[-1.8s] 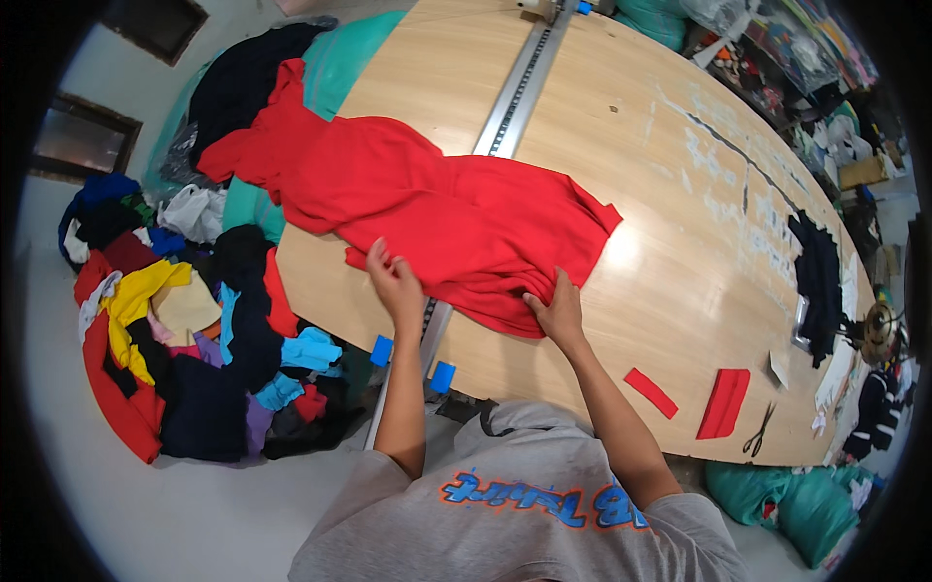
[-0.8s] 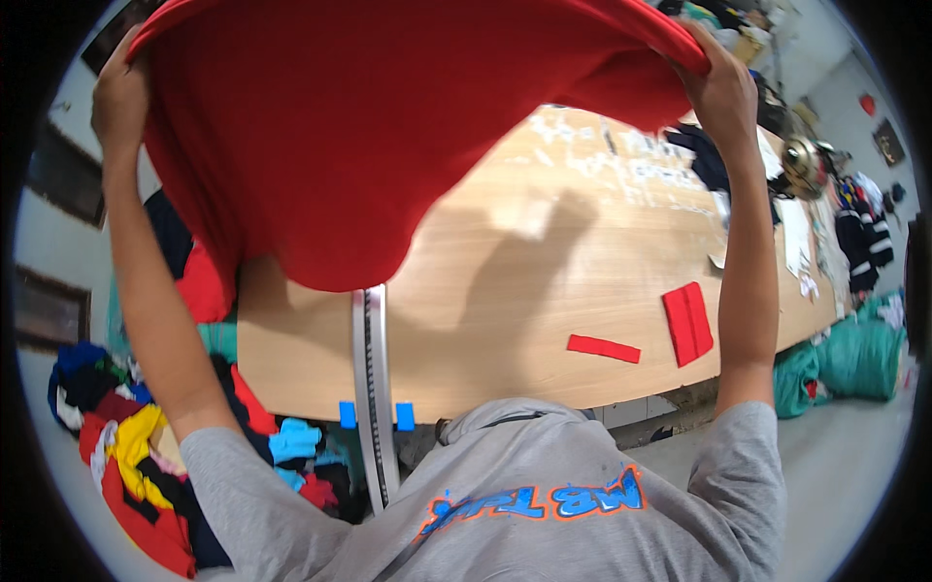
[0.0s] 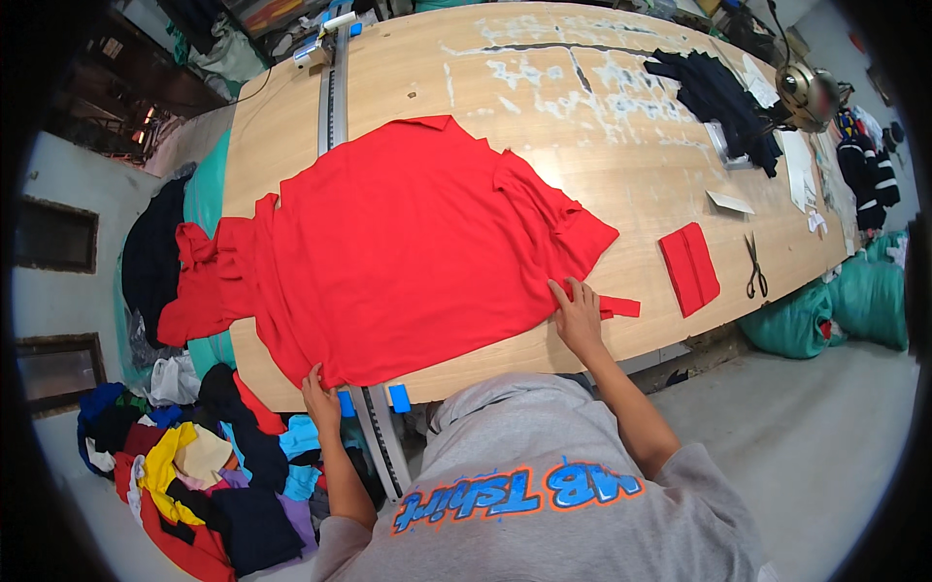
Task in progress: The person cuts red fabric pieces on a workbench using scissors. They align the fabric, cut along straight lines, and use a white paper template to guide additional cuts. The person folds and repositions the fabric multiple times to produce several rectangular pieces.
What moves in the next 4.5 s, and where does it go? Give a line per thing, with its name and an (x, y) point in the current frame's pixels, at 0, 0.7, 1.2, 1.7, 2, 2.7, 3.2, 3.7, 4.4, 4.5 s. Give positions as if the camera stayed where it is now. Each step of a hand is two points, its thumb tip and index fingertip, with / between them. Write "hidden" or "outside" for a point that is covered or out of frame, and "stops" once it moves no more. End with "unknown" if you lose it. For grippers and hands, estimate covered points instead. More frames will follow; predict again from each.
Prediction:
large red fabric: (408, 247) (400, 252) (433, 246) (418, 235) (400, 234) (373, 240) (369, 246) (375, 261) (438, 264) (446, 274)
left hand: (329, 385)/(319, 367) (308, 377)/(308, 366) (404, 206)/(398, 186) (374, 185)/(361, 183) (356, 194)/(346, 190) (329, 197)/(319, 196) (270, 244)/(263, 239) (317, 396)/(308, 389) (388, 194)/(382, 173) (437, 225)/(435, 201)
right hand: (560, 311)/(555, 278) (610, 235)/(620, 220) (614, 228)/(621, 231) (518, 181)/(515, 168) (458, 150)/(444, 136) (465, 154)/(461, 146) (465, 145)/(454, 131) (554, 177)/(545, 157) (573, 181)/(580, 178) (574, 182)/(579, 182)

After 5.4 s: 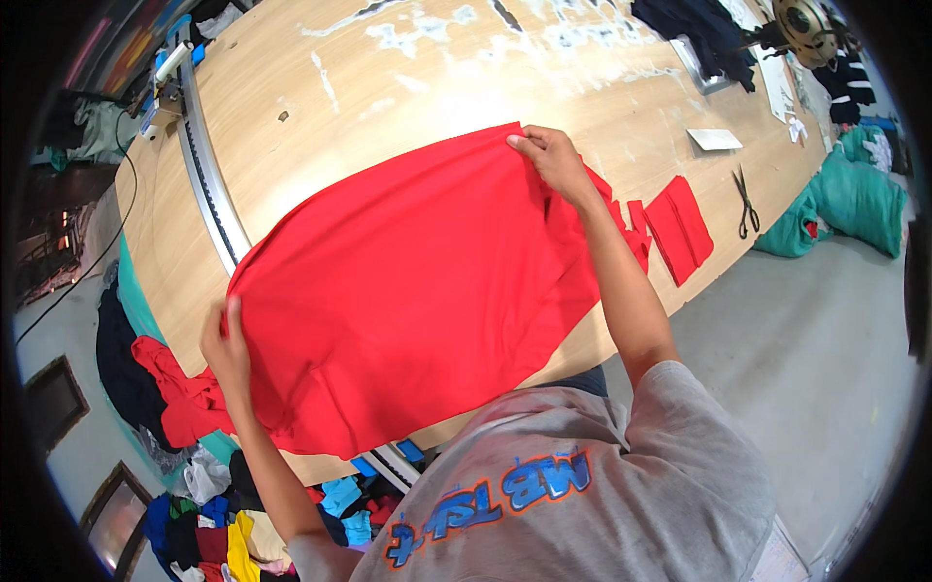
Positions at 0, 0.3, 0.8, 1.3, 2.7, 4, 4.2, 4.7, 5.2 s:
large red fabric: (408, 291) (404, 280) (386, 290) (380, 288) (64, 300) (113, 303) (237, 201) (339, 268) (362, 281)
left hand: (236, 302)/(237, 307) (265, 220)/(260, 222) (262, 261)/(257, 261) (261, 249)/(260, 246) unknown
right hand: (512, 138)/(526, 156) (519, 130)/(526, 135) (518, 129)/(522, 125) (514, 137)/(511, 124) unknown

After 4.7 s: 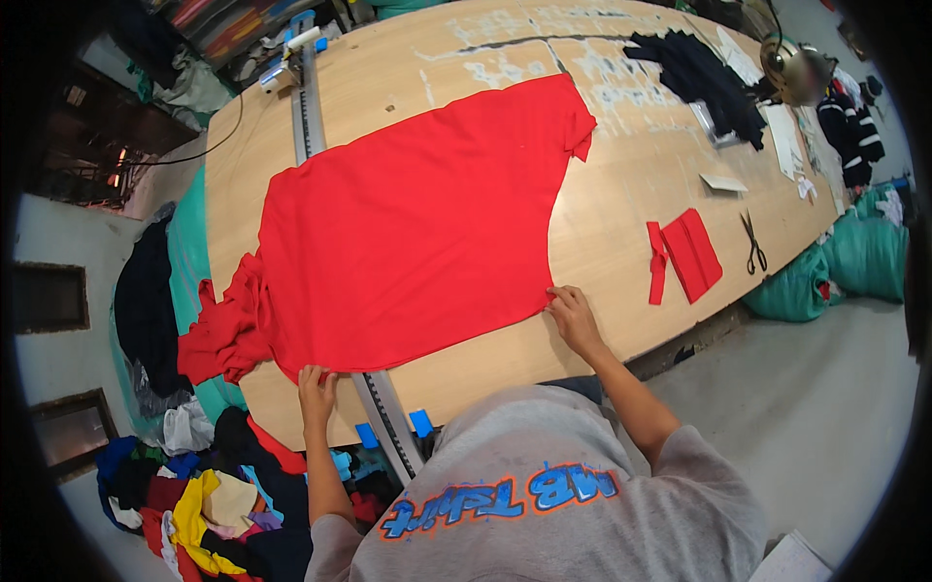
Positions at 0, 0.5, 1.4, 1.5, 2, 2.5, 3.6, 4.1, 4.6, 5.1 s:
large red fabric: (408, 233) (427, 242) (456, 213) (461, 210) (465, 211) (469, 210) (464, 230) (451, 240) (449, 246) (430, 255)
black scissors: (753, 243) (753, 243) (753, 243) (753, 243) (753, 243) (753, 243) (753, 243) (745, 248) (750, 265) (618, 368)
left hand: (332, 375)/(326, 371) (453, 319)/(447, 300) (502, 288)/(477, 271) (506, 293)/(481, 278) (507, 288)/(482, 274) (508, 296)/(480, 282) (589, 279)/(573, 256) (528, 341)/(520, 323) (537, 347)/(535, 326) (537, 335)/(527, 305)
right hand: (548, 310)/(553, 306) (591, 225)/(589, 220) (573, 142)/(587, 135) (577, 142)/(584, 136) (590, 134)/(585, 139) (602, 154)/(605, 142) (753, 240)/(762, 231) (732, 264)/(745, 255) (735, 270)/(739, 267) (606, 391)/(612, 374)

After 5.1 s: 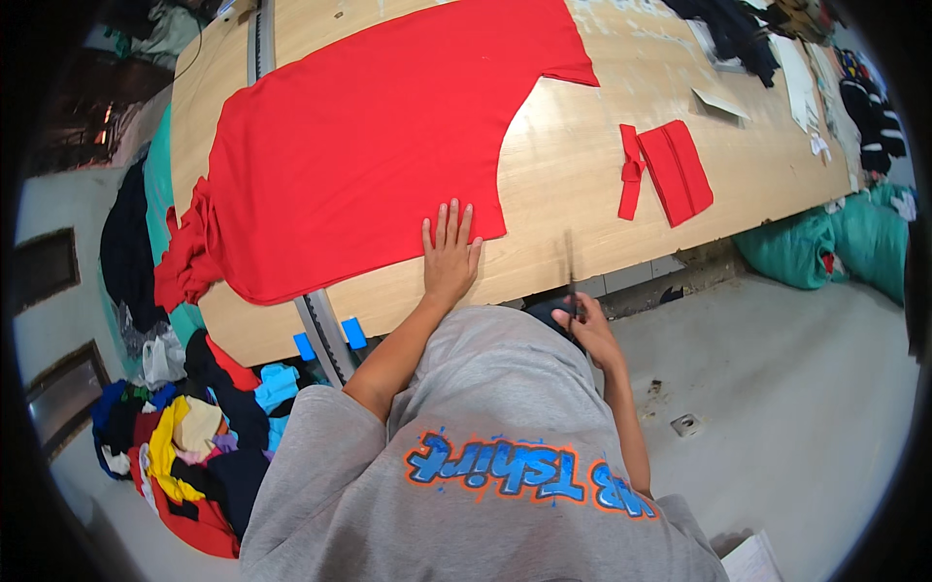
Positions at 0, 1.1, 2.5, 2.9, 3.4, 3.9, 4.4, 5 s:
large red fabric: (364, 153) (359, 155) (362, 164) (346, 163) (357, 168) (356, 178) (362, 178) (362, 171)
black scissors: (572, 287) (527, 280) (525, 230) (504, 197) (494, 196) (501, 177) (495, 192) (493, 101)
left hand: (481, 241)/(470, 206) (482, 239)/(480, 230) (441, 255)/(440, 253) (295, 283)/(279, 284) (260, 291)/(260, 302) (246, 302)/(254, 304) (259, 300)/(267, 304) (330, 238)/(314, 231)
right hand: (561, 314)/(572, 296) (525, 297)/(538, 313) (515, 262)/(538, 266) (505, 228)/(522, 232) (511, 228)/(526, 230) (520, 217)/(534, 218) (514, 224)/(531, 229) (504, 145)/(536, 137)

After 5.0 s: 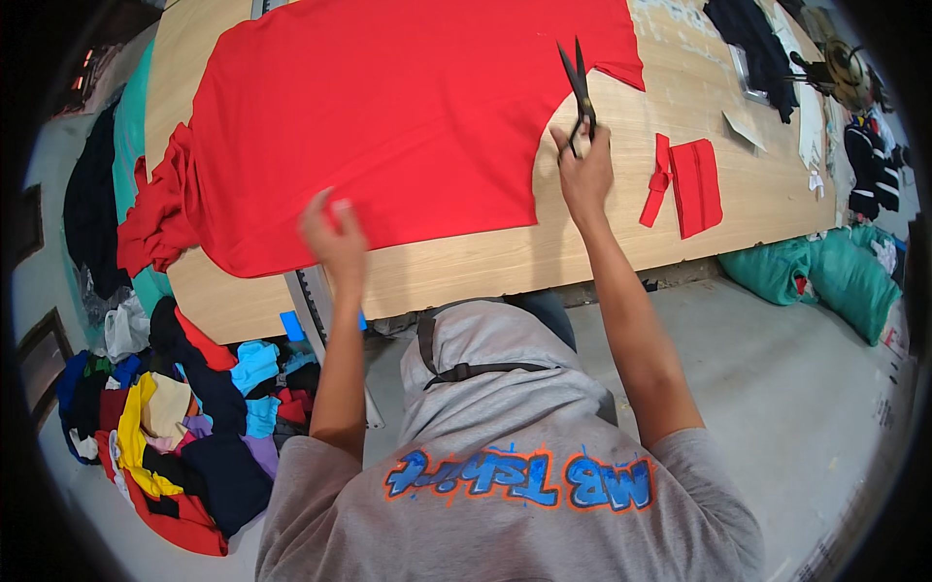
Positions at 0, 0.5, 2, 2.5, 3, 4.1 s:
large red fabric: (379, 131) (379, 131) (386, 116) (380, 116) (377, 115) (369, 113)
black scissors: (582, 97) (533, 67) (537, 219) (536, 204) (535, 191) (531, 151)
left hand: (338, 205)/(318, 194) (434, 207)/(409, 176) (512, 234)/(515, 215) (512, 233)/(511, 221) stops
right hand: (552, 134)/(583, 133) (518, 93)/(555, 67) (522, 238)/(538, 260) (523, 221)/(537, 243) (521, 208)/(535, 232) (517, 169)/(533, 199)

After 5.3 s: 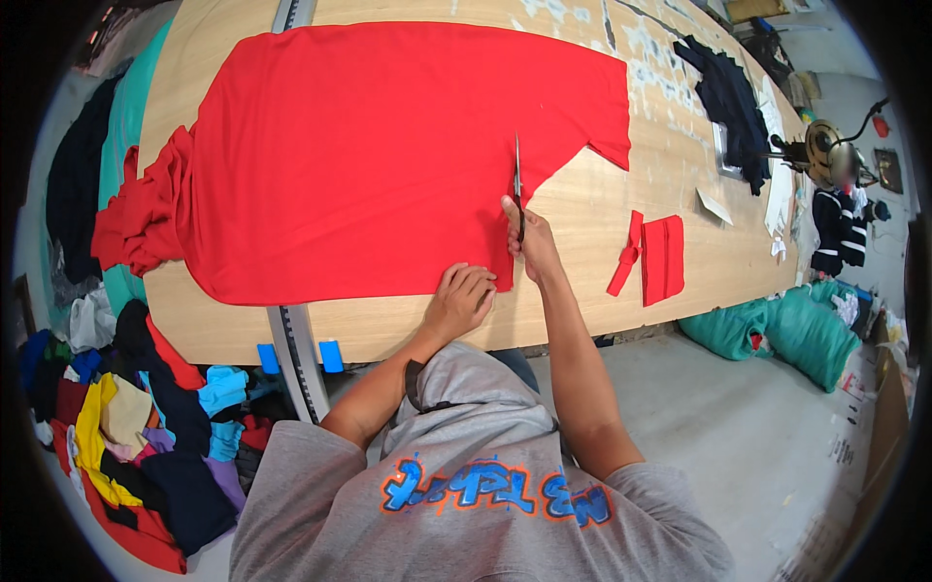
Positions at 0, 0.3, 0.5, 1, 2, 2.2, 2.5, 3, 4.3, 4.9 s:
black scissors: (518, 186) (520, 186) (518, 169) (520, 151) (522, 114) (520, 115) (522, 95) (521, 82) (520, 58) (517, 55)
right hand: (504, 199)/(517, 227) (506, 198)/(520, 225) (505, 182)/(520, 208) (506, 159)/(520, 189) (509, 122)/(518, 153) (507, 125)/(520, 153) (510, 106)/(522, 136) (512, 88)/(521, 122) (511, 61)/(520, 92) (503, 60)/(515, 82)

